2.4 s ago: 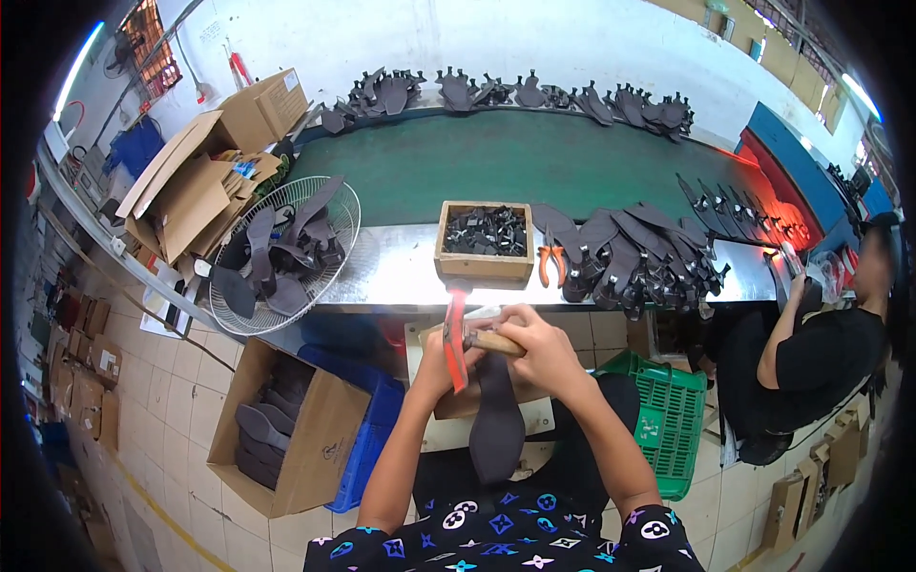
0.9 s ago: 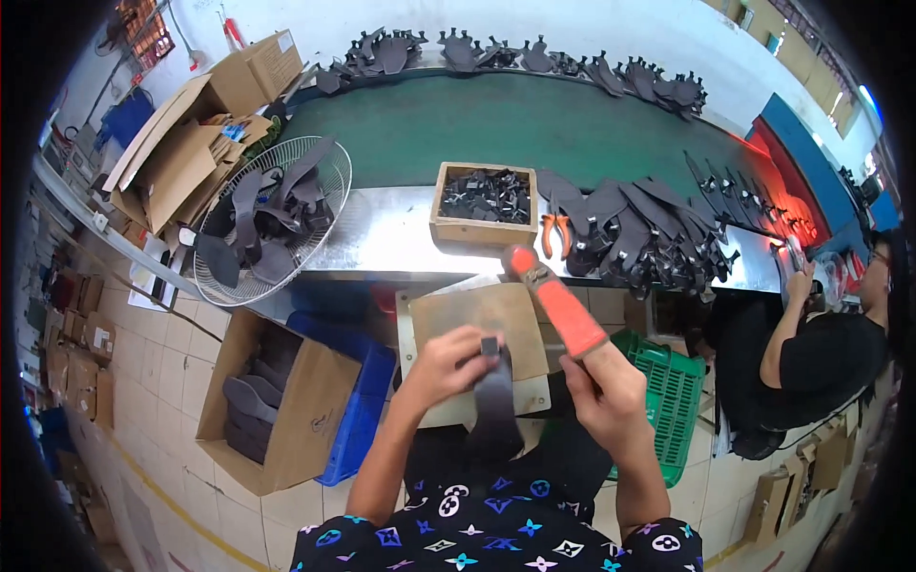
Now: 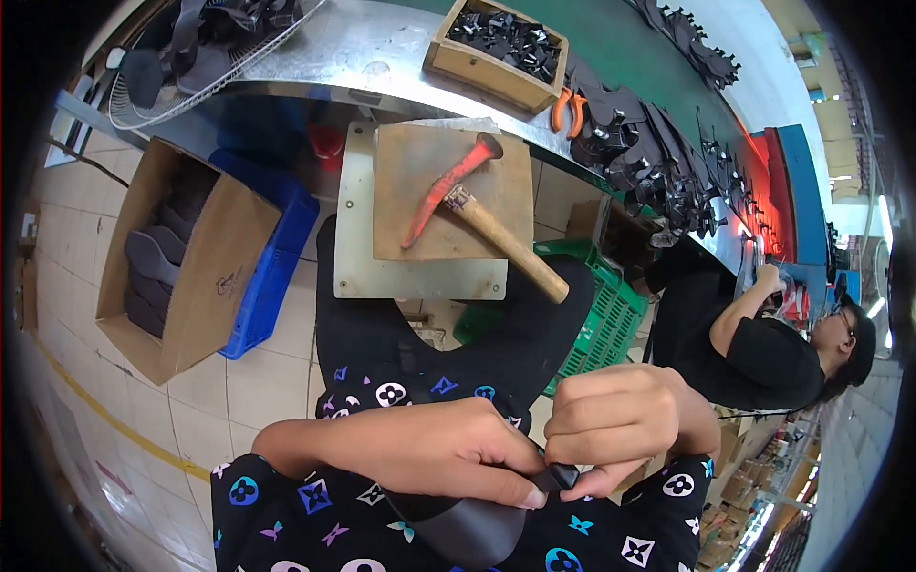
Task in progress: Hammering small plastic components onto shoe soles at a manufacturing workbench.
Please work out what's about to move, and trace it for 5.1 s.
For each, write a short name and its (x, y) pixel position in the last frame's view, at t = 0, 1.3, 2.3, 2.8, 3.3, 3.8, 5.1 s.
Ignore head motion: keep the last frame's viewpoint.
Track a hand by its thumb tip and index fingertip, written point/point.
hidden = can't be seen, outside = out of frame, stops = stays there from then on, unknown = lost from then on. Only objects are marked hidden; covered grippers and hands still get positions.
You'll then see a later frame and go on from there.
red-headed hammer with wooden handle: (479, 217) (479, 217) (479, 217) (479, 217) (479, 217) (479, 217) (612, 353)
dark high-heel shoe sole: (472, 518) (519, 515) (590, 319) (610, 348) stops
dark high-heel shoe sole: hidden hidden (690, 152) (739, 101) hidden hidden hidden
dark high-heel shoe sole: hidden hidden hidden hidden (702, 156) outside (519, 206)
small black plastic heel tip: (564, 475) (564, 427) hidden hidden hidden hidden hidden
left hand: (539, 499)/(507, 494) (538, 472)/(497, 478) (706, 194)/(701, 151) (723, 32)/(700, 18) (174, 18)/(147, 24) (554, 55)/outside (491, 38)/(489, 29)
right hand: (559, 486)/(551, 446) (578, 459)/(536, 408) (571, 328)/(585, 328) (606, 316)/(607, 307) (673, 155)/(674, 160) (727, 25)/outside (581, 346)/(572, 327)

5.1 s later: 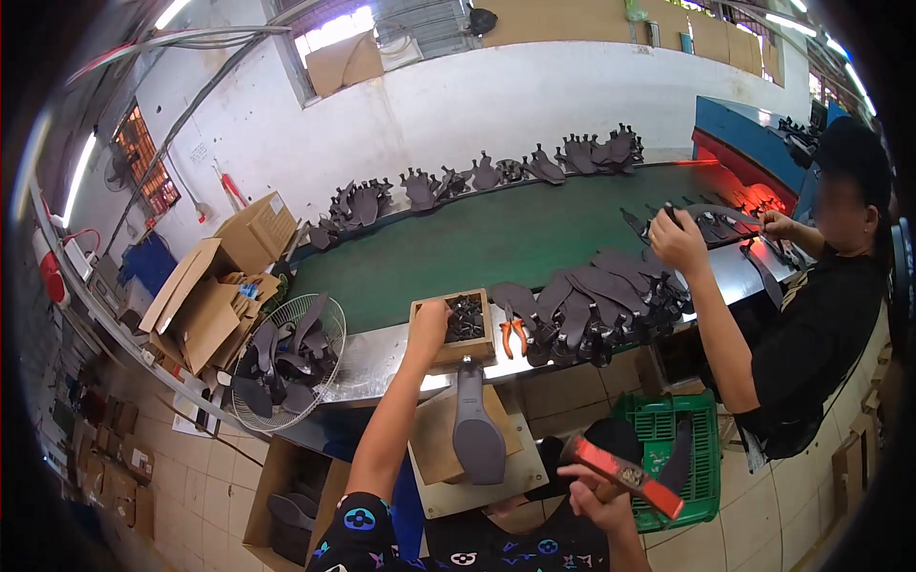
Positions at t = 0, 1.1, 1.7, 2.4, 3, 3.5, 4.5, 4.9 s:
red-headed hammer with wooden handle: (615, 475) (544, 382) (474, 382) (467, 389) (500, 396) (548, 402) (462, 445) (462, 445)
dark high-heel shoe sole: (475, 426) (473, 433) (498, 463) (498, 467) (496, 465) (498, 461) outside outside
small black plastic heel tip: hidden (462, 364) (473, 405) (478, 401) (477, 405) (479, 401) (482, 521) (488, 531)
left hand: (449, 316)/(446, 310) (472, 370)/(469, 362) (478, 411)/(474, 395) (475, 411)/(473, 396) (477, 421)/(468, 393) (480, 430)/(465, 386) (483, 538)/(508, 554) (489, 548)/outside
right hand: (569, 485)/(560, 476) (515, 419)/(515, 406) (483, 400)/(480, 391) (482, 409)/(481, 397) (506, 448)/(506, 412) (508, 444)/(515, 410) (489, 525)/(472, 518) (497, 535)/(484, 536)

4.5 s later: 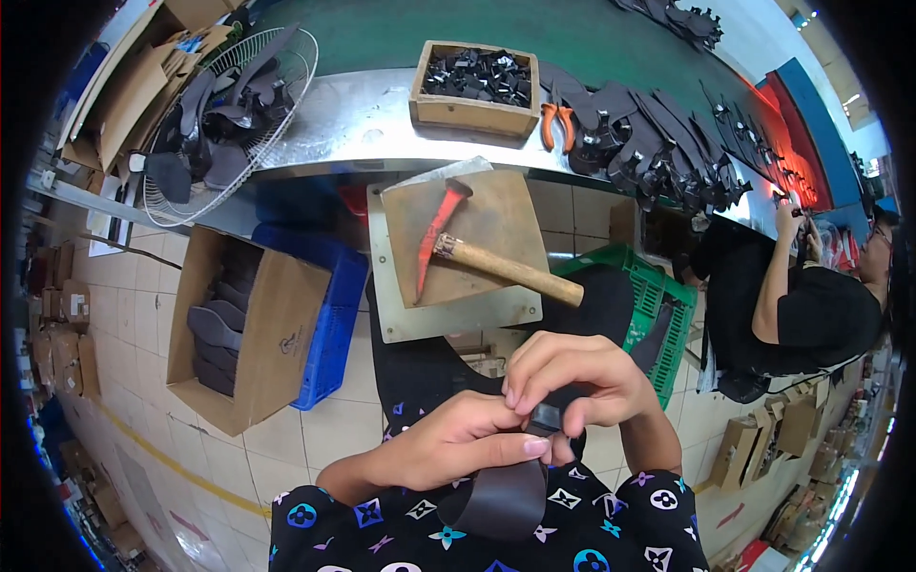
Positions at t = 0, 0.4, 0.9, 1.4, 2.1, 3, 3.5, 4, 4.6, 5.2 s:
dark high-heel shoe sole: (508, 493) (512, 512) (515, 513) (495, 523) (484, 524) (488, 514) (515, 500) (510, 515) (645, 351) (664, 352)
small black plastic heel tip: (545, 418) (557, 438) (563, 439) (563, 491) (565, 508) (566, 493) (562, 446) (562, 456) hidden hidden
left hand: (543, 445)/(557, 461) (552, 464)/(563, 493) (557, 463)/(565, 493) (558, 501)/(532, 525) (555, 519)/(521, 544) (552, 504)/(526, 530) (555, 463)/(545, 497) (547, 469)/(540, 502) (612, 238)/(602, 187) (698, 153)/(688, 128)
right hand: (564, 431)/(521, 406) (589, 458)/(537, 439) (593, 464)/(541, 435) (566, 501)/(577, 468) (572, 514)/(595, 490) (575, 509)/(599, 480) (585, 479)/(542, 435) (584, 487)/(541, 453) (637, 350)/(630, 339) (624, 361)/(636, 358)

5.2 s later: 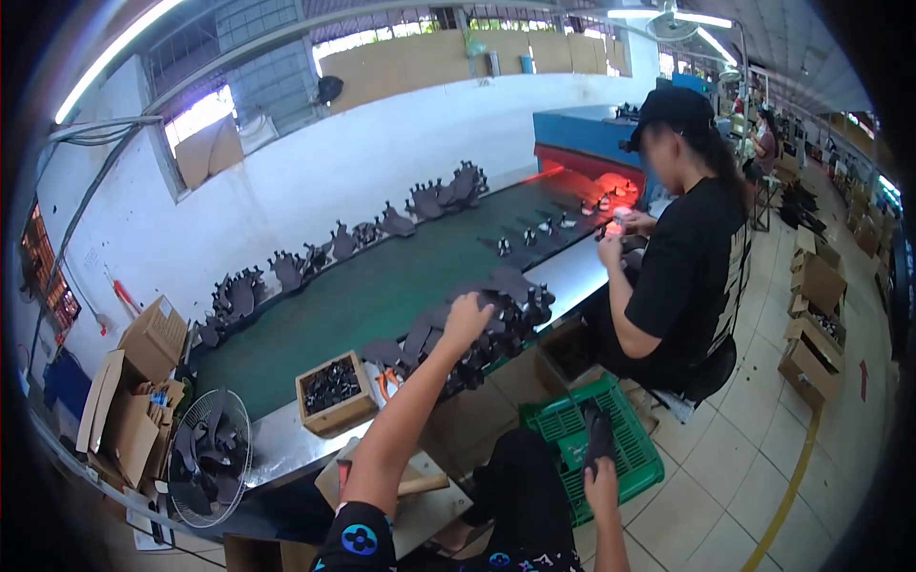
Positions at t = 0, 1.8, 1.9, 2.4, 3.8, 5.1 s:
red-headed hammer with wooden handle: (401, 488) (450, 504) (508, 489) (604, 467) (405, 423) (364, 442)
dark high-heel shoe sole: (598, 440) (583, 456) stops
dark high-heel shoe sole: (472, 303) (314, 500) (362, 516) (379, 505) (394, 500) (425, 513)
left hand: (486, 308)/(471, 297) (256, 431)/(253, 417) (309, 451)/(309, 441) (329, 387)/(326, 384) (352, 472)/(342, 466) (357, 475)/(351, 463)
right hand: (585, 471)/(595, 460) (477, 521)/(491, 510) (522, 526)/(534, 523) (585, 469)/(580, 485) (371, 473)/(373, 463) (366, 475)/(361, 453)

